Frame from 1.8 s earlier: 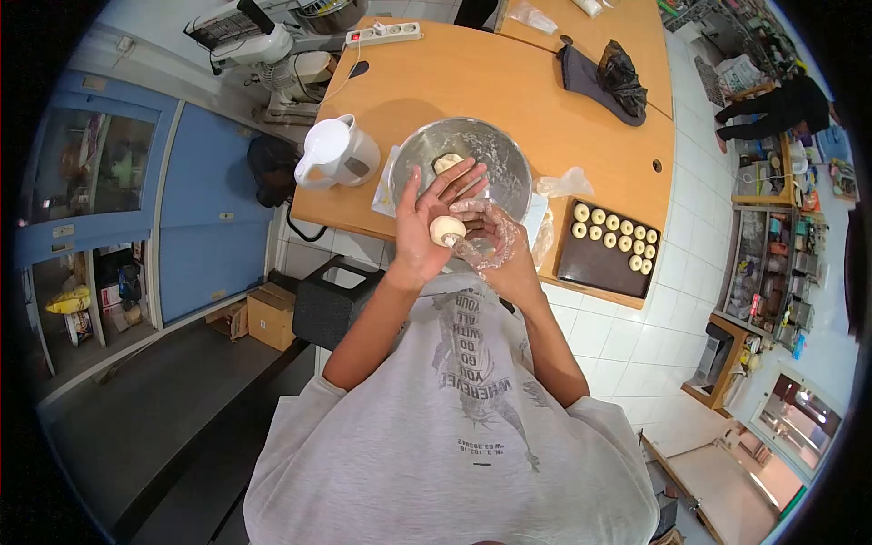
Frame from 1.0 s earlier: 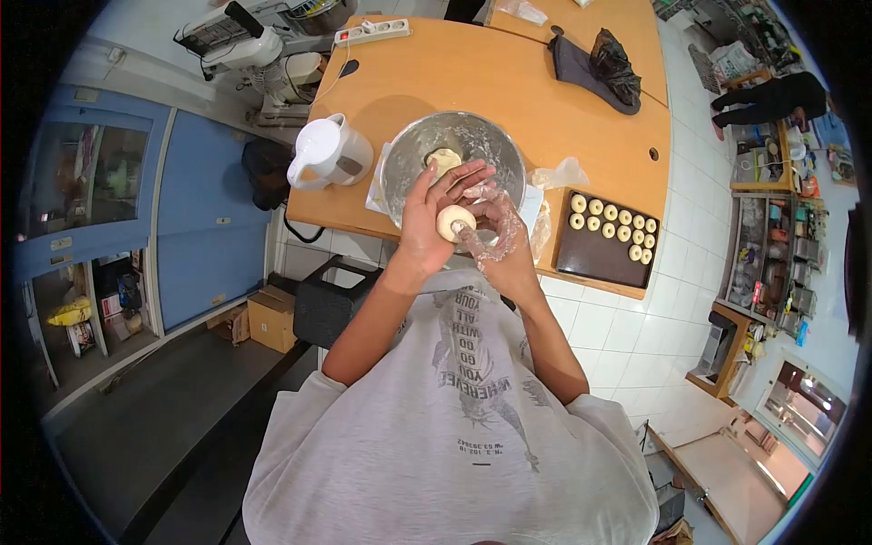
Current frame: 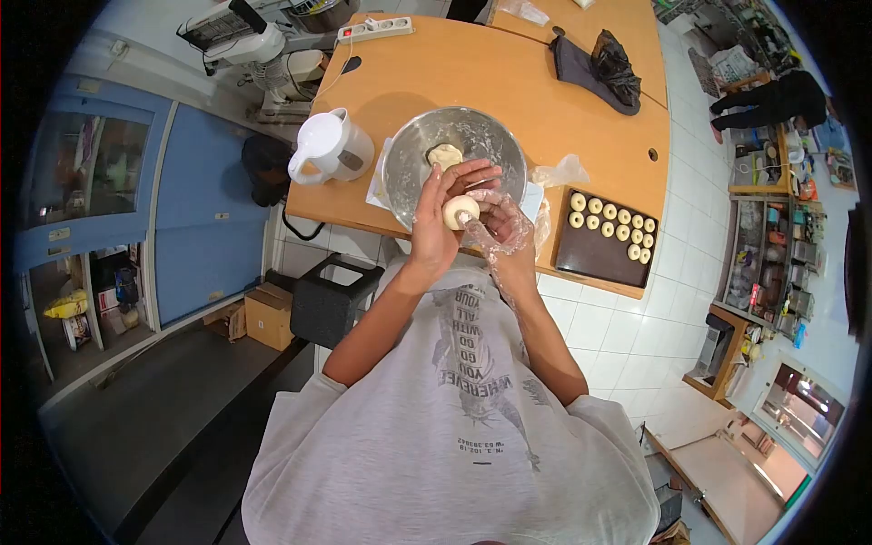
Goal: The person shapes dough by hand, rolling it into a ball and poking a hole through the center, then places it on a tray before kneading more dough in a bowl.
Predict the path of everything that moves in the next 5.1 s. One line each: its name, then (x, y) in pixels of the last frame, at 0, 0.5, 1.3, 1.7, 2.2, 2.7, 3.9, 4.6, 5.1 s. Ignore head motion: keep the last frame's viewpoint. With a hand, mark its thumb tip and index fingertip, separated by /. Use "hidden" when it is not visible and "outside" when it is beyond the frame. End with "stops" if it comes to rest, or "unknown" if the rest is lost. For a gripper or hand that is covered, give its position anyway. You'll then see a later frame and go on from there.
left hand: (432, 161)/(487, 159) (428, 162)/(480, 160) (418, 166)/(472, 162) (434, 162)/(483, 163) (430, 160)/(479, 158) (427, 160)/(477, 159) (422, 154)/(469, 155) (434, 157)/(483, 158) (433, 158)/(480, 161)

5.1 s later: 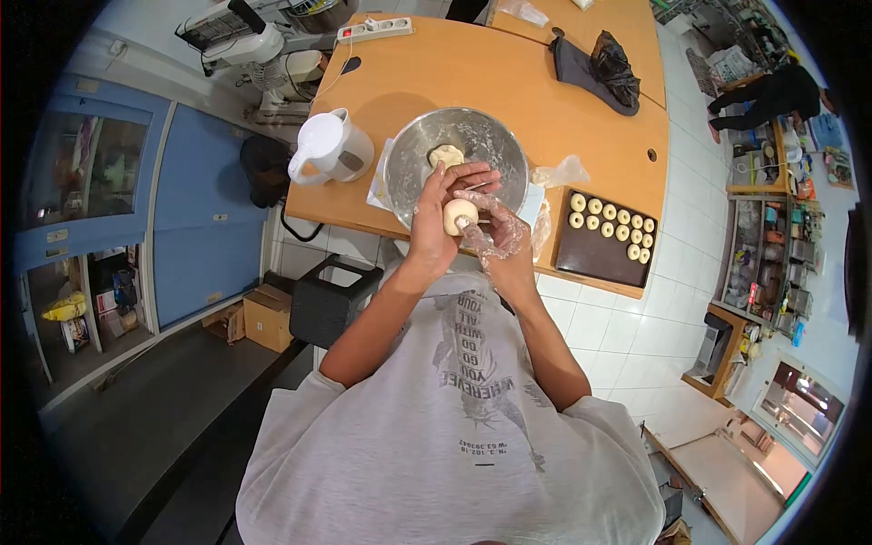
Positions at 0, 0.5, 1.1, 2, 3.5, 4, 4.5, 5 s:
small dough ring: (461, 215) (466, 209) (479, 194) (487, 195) (492, 198) (481, 193) (486, 193) (479, 192)
left hand: (437, 159)/(484, 162) (443, 165)/(487, 167) (473, 196)/(474, 178) (487, 204)/(486, 184) (487, 210)/(483, 183) (474, 196)/(471, 171) (480, 205)/(476, 174) (472, 195)/(472, 176)
right hand: (461, 226)/(462, 193) (465, 214)/(472, 185) (479, 204)/(488, 180) (486, 205)/(492, 176) (489, 202)/(499, 175) (476, 202)/(480, 175) (485, 198)/(494, 170) (480, 201)/(488, 176)

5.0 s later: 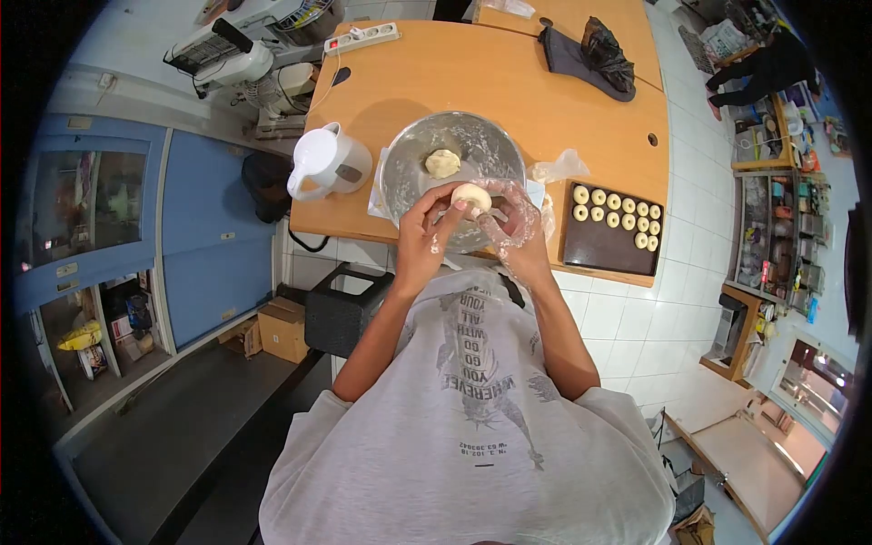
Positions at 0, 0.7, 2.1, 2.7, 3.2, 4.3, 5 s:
small dough ring: (471, 199) (476, 204) (472, 206) (474, 202) (478, 203) (482, 217) (478, 216)
left hand: (465, 203)/(464, 183) (474, 209)/(470, 182) (467, 205)/(463, 184) (475, 211)/(465, 174) (475, 208)/(468, 167) (484, 224)/(475, 182) (480, 218)/(474, 178)
right hand: (473, 209)/(480, 182) (476, 212)/(482, 182) (479, 222)/(487, 180) (480, 210)/(485, 175) (479, 211)/(487, 174) (488, 227)/(488, 186) (483, 228)/(485, 194)

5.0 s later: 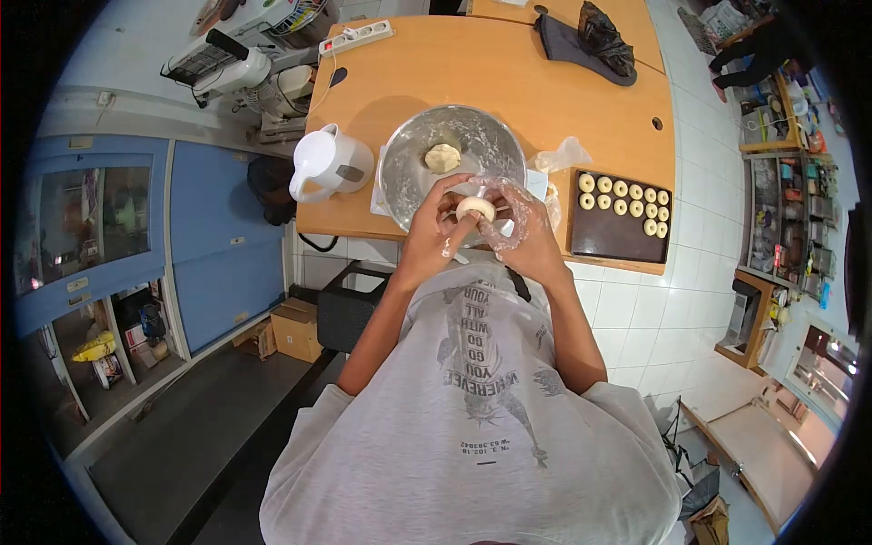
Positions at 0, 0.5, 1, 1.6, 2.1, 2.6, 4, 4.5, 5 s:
small dough ring: (476, 210) (478, 209) (482, 207) (478, 199) (479, 197) (477, 194) (466, 196) stops
left hand: (477, 213)/(469, 172) (479, 214)/(470, 174) (478, 214)/(468, 176) (477, 208)/(473, 181) (476, 200)/(475, 173) (477, 197)/(471, 167) (469, 203)/(461, 169) (466, 207)/(456, 172) (460, 205)/(453, 175)
right hand: (481, 222)/(481, 188) (482, 219)/(482, 193) (485, 211)/(489, 190) (485, 206)/(490, 185) (481, 202)/(485, 181) (479, 198)/(480, 176) (471, 200)/(470, 178) stops

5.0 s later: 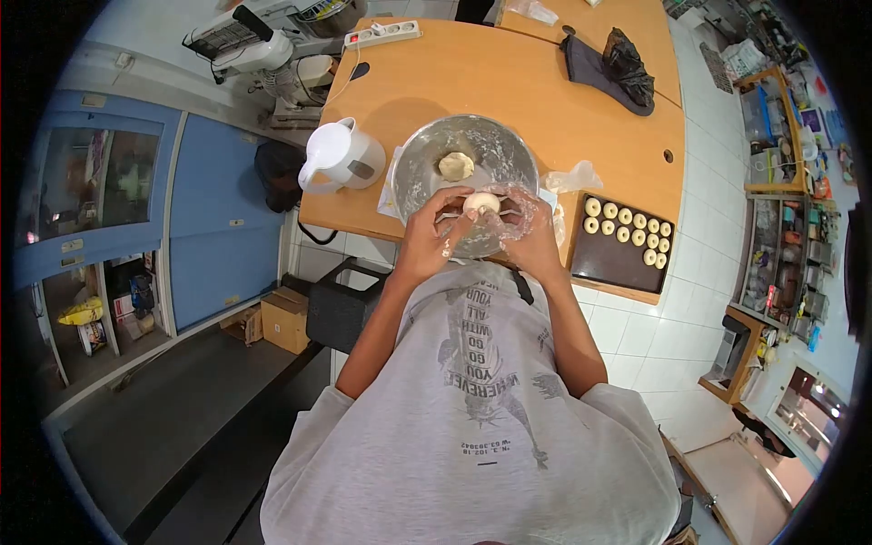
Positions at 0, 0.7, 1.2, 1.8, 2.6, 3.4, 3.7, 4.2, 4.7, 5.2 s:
left hand: (473, 216)/(470, 185) (467, 209)/(472, 183) (483, 215)/(472, 181) (476, 208)/(475, 191) (472, 214)/(472, 192) (472, 217)/(465, 187) (474, 225)/(468, 189) (469, 213)/(467, 190) (457, 196)/(465, 190) (472, 213)/(470, 193)

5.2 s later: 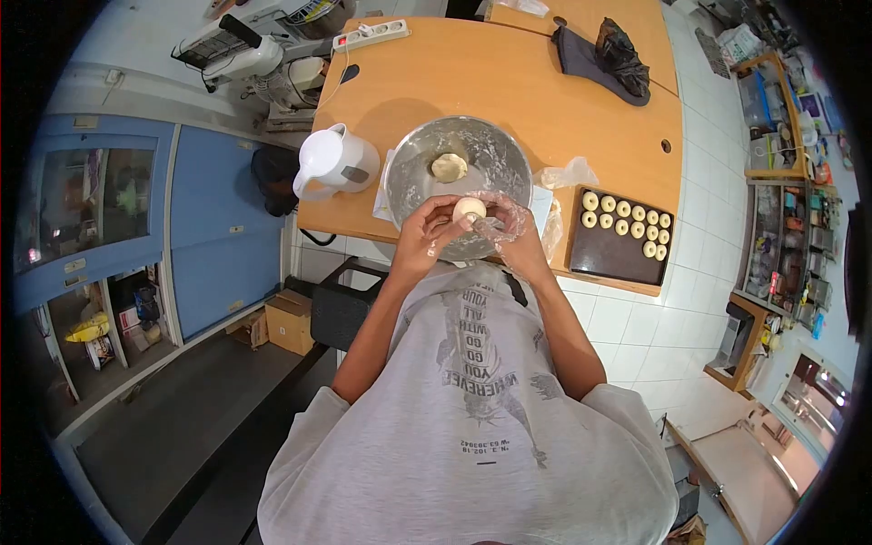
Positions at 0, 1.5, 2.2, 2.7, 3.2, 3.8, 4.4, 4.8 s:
left hand: (463, 218)/(461, 198) (463, 220)/(462, 191) (469, 210)/(467, 202) (451, 200)/(461, 193) (464, 218)/(463, 194) (464, 229)/(461, 200) stops

